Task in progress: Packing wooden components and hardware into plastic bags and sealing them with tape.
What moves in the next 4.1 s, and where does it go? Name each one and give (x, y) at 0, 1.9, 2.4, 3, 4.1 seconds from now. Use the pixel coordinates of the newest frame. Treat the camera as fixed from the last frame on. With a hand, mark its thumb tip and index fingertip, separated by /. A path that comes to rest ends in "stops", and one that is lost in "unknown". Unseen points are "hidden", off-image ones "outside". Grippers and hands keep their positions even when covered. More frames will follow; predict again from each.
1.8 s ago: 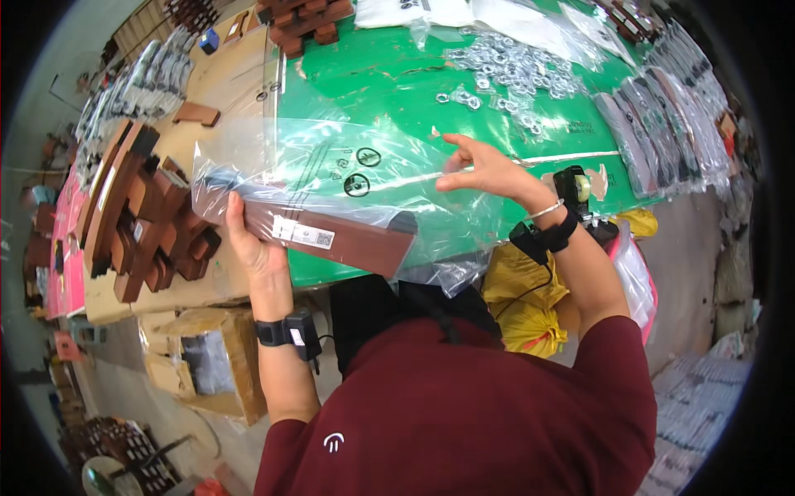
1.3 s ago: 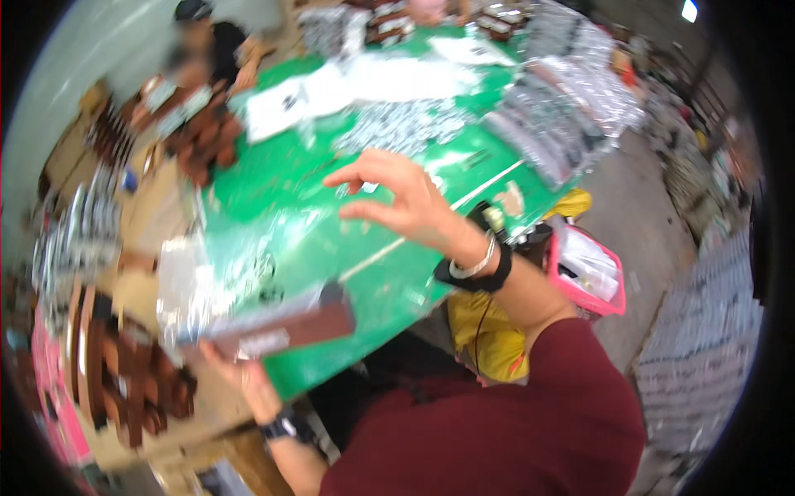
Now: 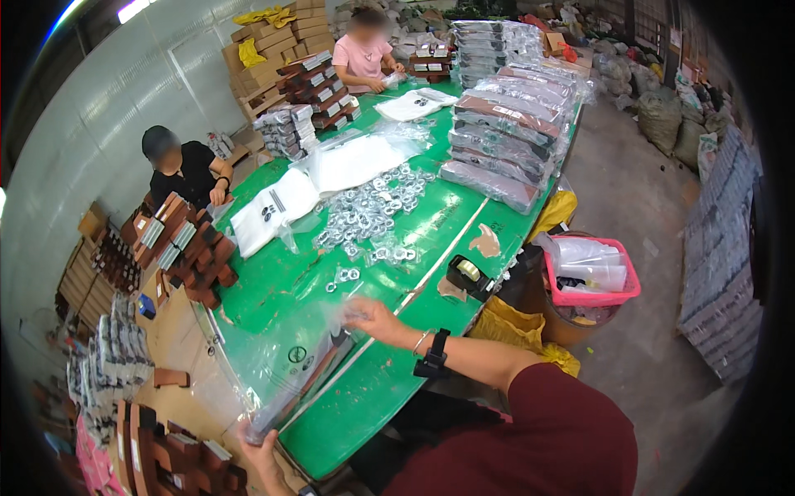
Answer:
brown wooden components in clear plastic bag: (302, 382) (321, 380) stops
small packet of metal washers: (402, 254) (402, 254) (402, 254) (407, 251) (419, 291)
left hand: (274, 433)/(246, 416) (365, 424)/(368, 408) (374, 411)/(377, 394) (417, 411)/(417, 392) (403, 315)/(402, 310)
right hand: (342, 322)/(339, 312) (507, 333)/(513, 338) (532, 258)/(528, 255) (411, 258)/(410, 240) (430, 285)/(421, 284)

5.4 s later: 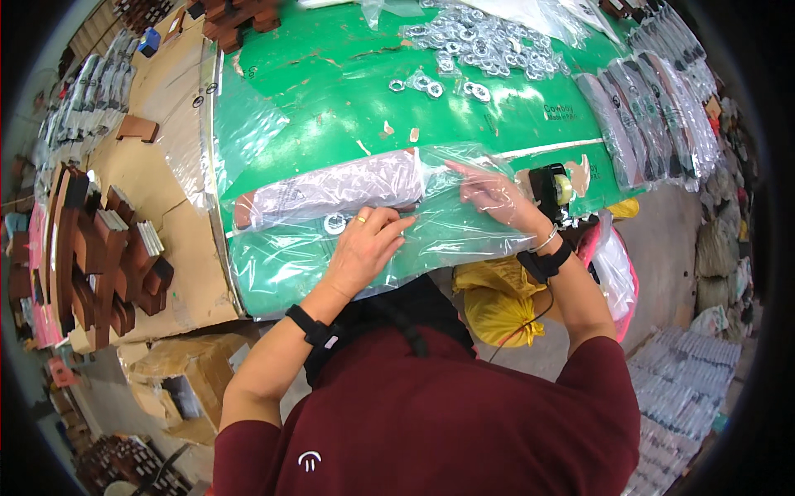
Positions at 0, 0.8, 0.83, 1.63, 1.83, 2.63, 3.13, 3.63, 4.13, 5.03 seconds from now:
brown wooden components in clear plastic bag: (329, 193) (326, 188) (325, 188) (318, 201) (312, 202) (312, 206) (306, 215) (314, 193) (311, 197) (318, 205)
left hand: (400, 240)/(412, 222) (432, 206)/(433, 198) (435, 200)/(436, 194) (426, 200)/(440, 176) (406, 189)/(418, 172) (410, 191)/(413, 184) (407, 204)/(414, 186) (395, 157)/(405, 145) (343, 133)/(380, 116) (362, 169)/(369, 161)
right hand: (464, 197)/(447, 163) (448, 171)/(445, 133) (449, 172)/(445, 135) (449, 185)/(446, 155) (475, 157)/(491, 123) (458, 172)/(471, 166) (440, 184)/(437, 171) (428, 172)/(422, 156) (361, 207)/(362, 182) (378, 291)/(367, 242)

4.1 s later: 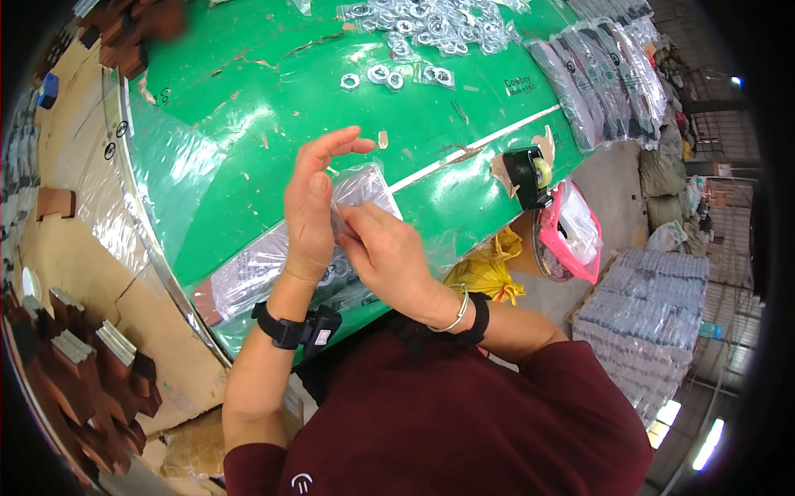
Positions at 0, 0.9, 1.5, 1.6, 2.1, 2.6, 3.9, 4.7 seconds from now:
brown wooden components in clear plastic bag: (288, 246) (292, 247) (285, 242) (283, 246) (287, 239) (290, 238) (297, 230) (273, 242)
left hand: (324, 170)/(355, 131) (340, 196)/(341, 182) (350, 198)/(338, 174) (350, 200)/(338, 174) (358, 232)/(353, 173) (344, 229)/(357, 176) (318, 281)/(280, 227) (196, 244)/(189, 243)
right hand: (345, 238)/(339, 210) (412, 341)/(391, 300) (430, 264)/(426, 248) (440, 277)/(433, 263) (424, 256)/(416, 222) (441, 249)/(435, 210) (366, 212)/(360, 204) (348, 217)/(332, 211)

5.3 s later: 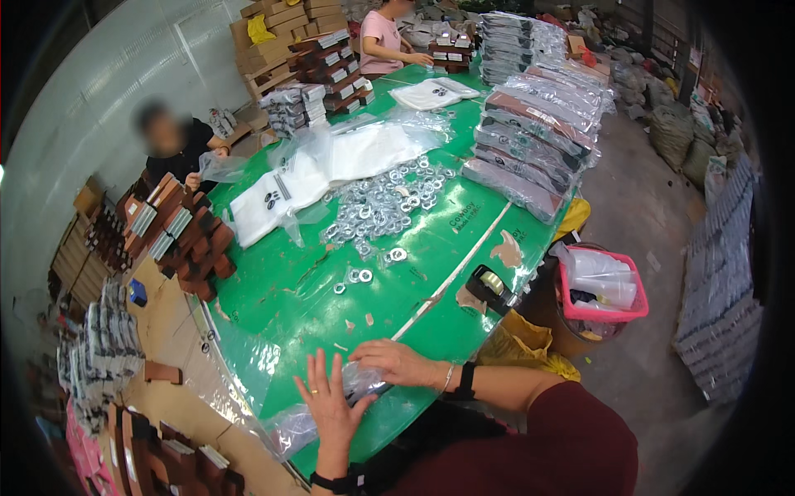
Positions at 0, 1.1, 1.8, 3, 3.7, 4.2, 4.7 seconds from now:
brown wooden components in clear plastic bag: (323, 407) (332, 400) (332, 403) (328, 404) (332, 398) (347, 393) (352, 389)
left hand: (369, 391)/(331, 355) (346, 361)/(343, 362) (358, 379)/(346, 372) (342, 363)/(342, 368) (378, 373)/(349, 354) (385, 364)/(370, 359) (383, 363)/(370, 362)
right hand: (377, 375)/(358, 367) (365, 359)/(365, 352) (366, 355)/(364, 350) (359, 348)/(366, 349) (361, 342)/(367, 342) (389, 342)/(383, 335) (395, 358)/(396, 346)

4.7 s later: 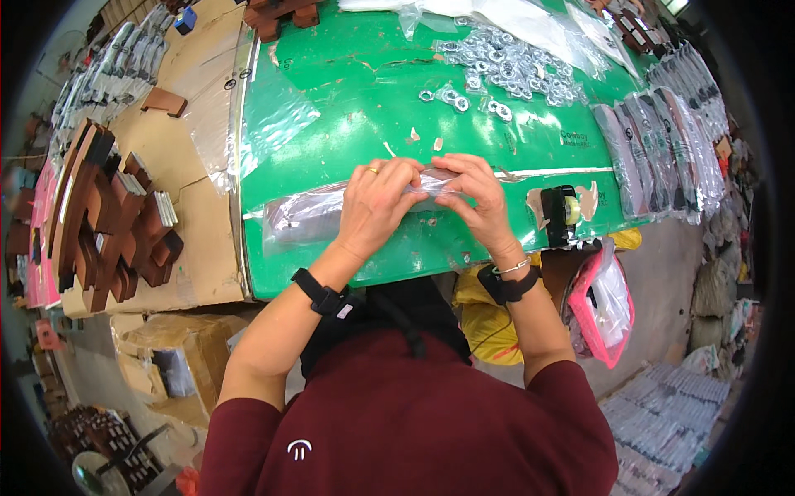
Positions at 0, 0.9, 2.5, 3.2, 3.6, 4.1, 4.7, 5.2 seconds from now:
brown wooden components in clear plastic bag: (370, 203) (367, 206) (373, 221) (429, 225) (433, 222) (429, 219) (434, 218) (427, 218)
left hand: (422, 198)/(411, 187) (421, 202)/(411, 196) (423, 211)/(438, 193) (466, 228)/(489, 224) (478, 227)/(504, 223) (478, 220)/(499, 216) (469, 220)/(492, 214) (470, 219)/(493, 215)
right hand: (437, 202)/(447, 190) (444, 206)/(449, 200) (453, 195)/(468, 170) (547, 229)/(570, 218) (554, 224)/(577, 214) (568, 221)/(578, 212) (555, 256)/(553, 252) (540, 245)/(541, 251)

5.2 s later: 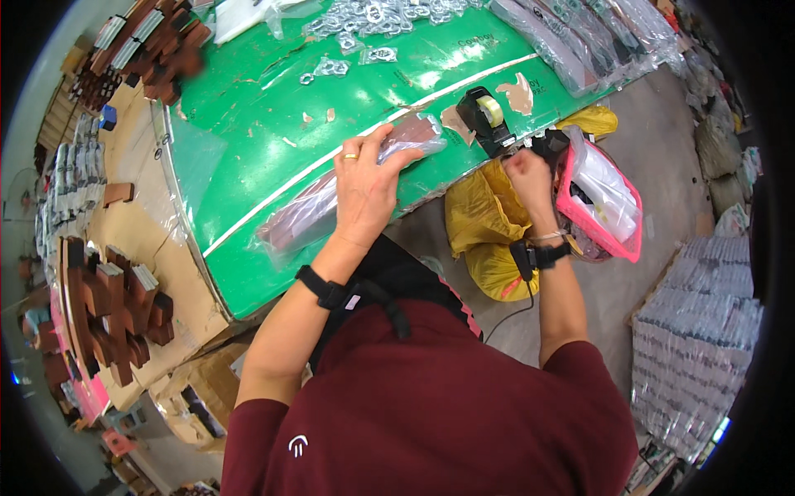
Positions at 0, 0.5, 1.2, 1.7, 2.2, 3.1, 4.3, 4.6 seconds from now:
brown wooden components in clear plastic bag: (348, 185) (355, 191) (355, 190) (349, 184) (349, 172) (346, 179) (318, 179) (322, 173)
strip of clear tape: (507, 154) (431, 144) (432, 136) hidden hidden hidden hidden hidden
left hand: (393, 167)/(413, 153) (409, 168)/(422, 148) (412, 163)/(417, 127) (399, 151)/(398, 116) (389, 136)/(383, 107) (295, 219)/(270, 194) (290, 238)/(289, 236) (286, 232)/(272, 223)
right hand: (500, 164)/(505, 169) (434, 142)/(434, 146) (432, 142)/(442, 131) (423, 152)/(444, 140) (421, 146)/(443, 100) (416, 160)/(394, 117) (371, 182)/(329, 135) (318, 234)/(284, 202)

